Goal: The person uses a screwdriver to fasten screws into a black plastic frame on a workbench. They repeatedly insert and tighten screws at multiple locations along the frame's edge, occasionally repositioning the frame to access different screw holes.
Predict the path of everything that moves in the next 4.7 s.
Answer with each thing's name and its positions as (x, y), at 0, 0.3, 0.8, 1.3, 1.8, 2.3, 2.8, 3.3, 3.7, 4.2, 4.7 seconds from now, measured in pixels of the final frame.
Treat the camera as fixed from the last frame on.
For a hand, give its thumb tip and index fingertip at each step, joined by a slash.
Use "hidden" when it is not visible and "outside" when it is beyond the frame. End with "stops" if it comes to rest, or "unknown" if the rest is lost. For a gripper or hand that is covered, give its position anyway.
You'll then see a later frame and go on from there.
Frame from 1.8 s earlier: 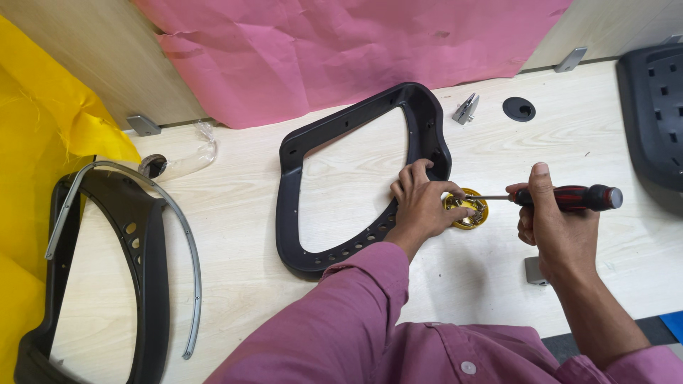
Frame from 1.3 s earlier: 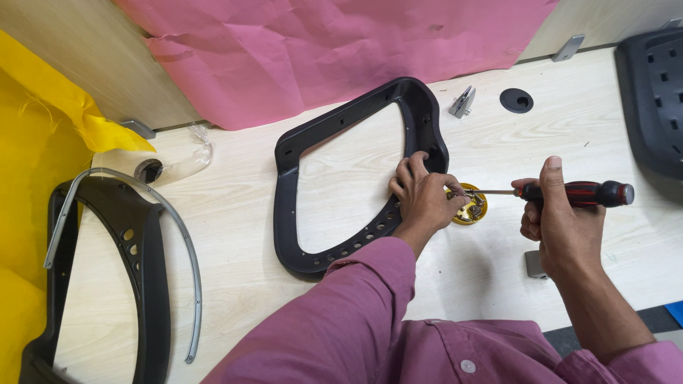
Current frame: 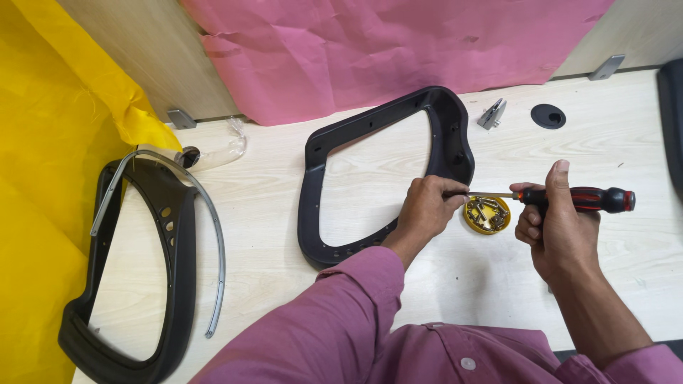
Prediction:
black plastic armrest frame: (382, 177) (376, 175) (387, 181) (392, 194) (396, 194) (396, 197) (398, 192) stops
red and black screwdriver: (549, 197) (512, 184) (405, 210) (412, 212) (403, 220) stops
small metal screw: (464, 193) (445, 167) (401, 181) (405, 182) (399, 186) stops
left hand: (466, 200)/(466, 191) (395, 180)/(394, 173) (358, 217)/(355, 214) (315, 196)/(312, 197) (324, 196)/(320, 199) (332, 203)/(332, 198) (333, 212)/(327, 206) (336, 201)/(332, 200) (334, 201)/(334, 197) (334, 202)/(334, 199) (338, 202)/(333, 191)
right hand: (562, 163)/(515, 195) (498, 164)/(479, 171) (382, 209)/(391, 197) (388, 207)/(396, 200) (380, 218)/(391, 208) stops

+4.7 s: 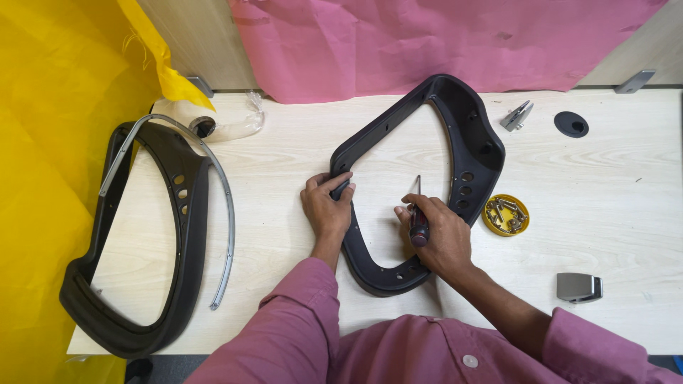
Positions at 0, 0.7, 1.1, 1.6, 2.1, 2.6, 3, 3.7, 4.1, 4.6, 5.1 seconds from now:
black plastic armrest frame: (415, 185) (417, 185) (408, 192) (412, 198) (410, 198) (411, 199) (415, 200) (414, 204) (380, 186) (362, 155) (368, 142)
red and black screwdriver: (418, 215) (420, 216) (431, 193) (372, 140) (357, 156) (352, 152) (332, 163) (372, 175) (362, 148) (396, 102) (423, 82)
small metal screw: (418, 177) (420, 179) (395, 189) (339, 200) hidden hidden hidden hidden hidden hidden hidden
left hand: (355, 190)/(351, 179) (347, 189)/(327, 177) (339, 204)/(331, 190) (345, 207)/(331, 193) (343, 207)/(333, 194) (344, 208)/(332, 194) (344, 207)/(333, 186) (352, 206)/(349, 211) (311, 149)/(321, 156) (329, 110)/(324, 98) (339, 89)/(327, 75)
right hand: (396, 213)/(408, 204) (399, 215)/(409, 205) (401, 185)/(416, 188) (353, 149)/(382, 88) (338, 170)/(351, 118) (341, 157)/(348, 97) (316, 157)/(321, 127) (365, 171)/(373, 157) (363, 158)/(364, 141) (401, 124)/(406, 105) (438, 97)/(459, 77)

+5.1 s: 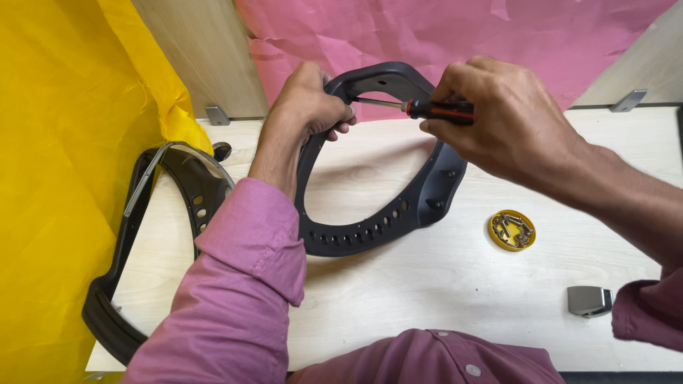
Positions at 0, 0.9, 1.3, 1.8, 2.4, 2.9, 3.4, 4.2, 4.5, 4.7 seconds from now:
black plastic armrest frame: (376, 162) (380, 168) (388, 171) (386, 168) (387, 168) (387, 167) (392, 169) stops
red and black screwdriver: (420, 109) (454, 122) (467, 109) (456, 115) (459, 117) (464, 116) (475, 108) (464, 128) (468, 119) (466, 127)
left hand: (351, 117)/(341, 106) (353, 115)/(349, 109) (357, 120)/(358, 110) (360, 117)/(360, 109) (362, 115)/(360, 100) (362, 114)/(359, 101) (366, 117)/(368, 114) (364, 121)/(369, 113) stops
right hand: (434, 121)/(450, 104) (460, 110)/(462, 134) (494, 85)/(504, 110) (485, 116)/(492, 123) (472, 154)/(502, 107) (484, 146)/(502, 110) (496, 116)/(519, 98) (491, 126)/(489, 139) (488, 139)/(504, 126) (478, 146)/(489, 141)

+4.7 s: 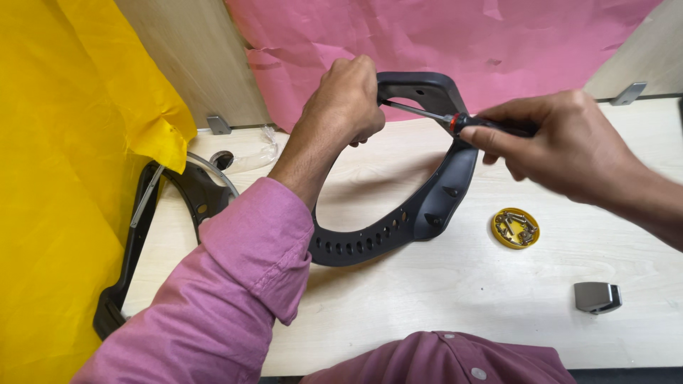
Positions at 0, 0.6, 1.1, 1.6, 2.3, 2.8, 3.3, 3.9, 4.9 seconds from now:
black plastic armrest frame: (390, 171) (390, 173) (389, 172) (390, 160) (398, 185) (421, 188) (429, 189) (428, 191) (360, 184)
red and black screwdriver: (463, 124) (463, 130) (457, 121) (492, 162) (464, 234) (495, 243) (529, 178) (529, 182) (478, 155)
left hand: (357, 121)/(362, 114) (364, 122)/(364, 120) (364, 113)/(358, 89) (384, 123)/(391, 103) (440, 203)/(425, 180) (433, 184)/(448, 175) (454, 197)/(464, 189) (454, 196)/(465, 197) (356, 181)/(355, 167)
right hand: (476, 142)/(487, 137) (484, 137)/(485, 156) (481, 141)/(486, 114) (494, 186)/(514, 155) (458, 247)/(465, 234) (493, 240)/(486, 249) (501, 177)/(511, 200) (503, 182)/(509, 205) (460, 182)/(459, 171)

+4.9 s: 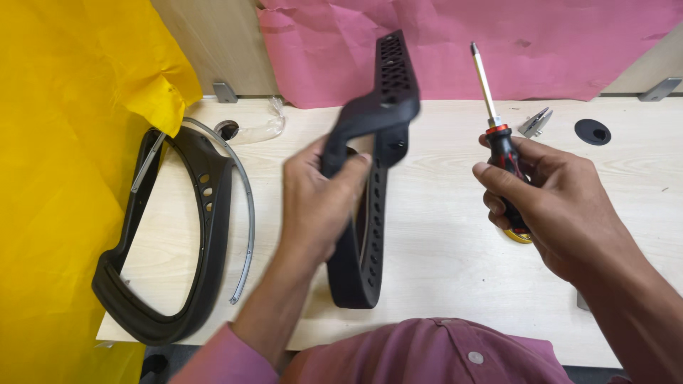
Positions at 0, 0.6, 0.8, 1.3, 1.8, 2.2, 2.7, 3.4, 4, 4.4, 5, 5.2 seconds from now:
black plastic armrest frame: (369, 165) (353, 215) (351, 214) (352, 213) (356, 213) (361, 212) (377, 201) (375, 201) (376, 196) stops
red and black screwdriver: (499, 141) (399, 165) (395, 163) (393, 161) (400, 154) (422, 158) (426, 156) (430, 140) (429, 144) (421, 150) (424, 145) (432, 144)
left hand: (365, 162)/(365, 147) (315, 164)/(320, 165) (314, 164)/(320, 165) (316, 165)/(323, 163) (329, 158)/(323, 162) (340, 158)/(338, 165) (347, 148)/(335, 133) (350, 146)/(336, 138) (351, 142)/(336, 139) stops
right hand: (477, 169)/(476, 158) (406, 187)/(413, 164) (405, 181)/(408, 153) (410, 180)/(409, 151) (413, 180)/(424, 155) (437, 158)/(439, 165) (436, 166)/(442, 171) (459, 155)/(473, 130) (442, 158)/(459, 130) (443, 160)/(456, 158) (453, 155)/(461, 138) (457, 151)/(460, 137)

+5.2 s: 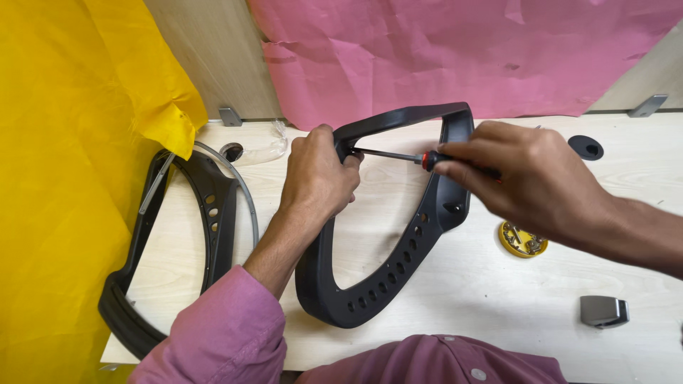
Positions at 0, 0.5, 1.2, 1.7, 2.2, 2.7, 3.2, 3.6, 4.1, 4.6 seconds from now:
black plastic armrest frame: (384, 211) (385, 212) (386, 205) (395, 209) (429, 164) (427, 178) (438, 189) (418, 184) (419, 186) (428, 185)
red and black screwdriver: (431, 160) (436, 158) (441, 171) (438, 148) (426, 194) (466, 222) (492, 244) (494, 197) (520, 210) (544, 199)
left hand: (354, 157)/(340, 157) (360, 154)/(344, 153) (351, 153)/(336, 142) (352, 119)/(364, 158) (391, 145)/(398, 151) (429, 187)/(435, 182) (445, 196)/(461, 210) (397, 201)/(412, 217) (413, 200)/(423, 207) (436, 199)/(441, 212)
right hand: (454, 167)/(457, 153) (456, 176)/(463, 156) (468, 177)/(473, 166) (391, 169)/(391, 178) (413, 158)/(411, 158) (457, 186)/(457, 188) (480, 206)/(472, 205) (463, 208)/(459, 210) (499, 201)/(510, 226) (498, 201)/(509, 220)

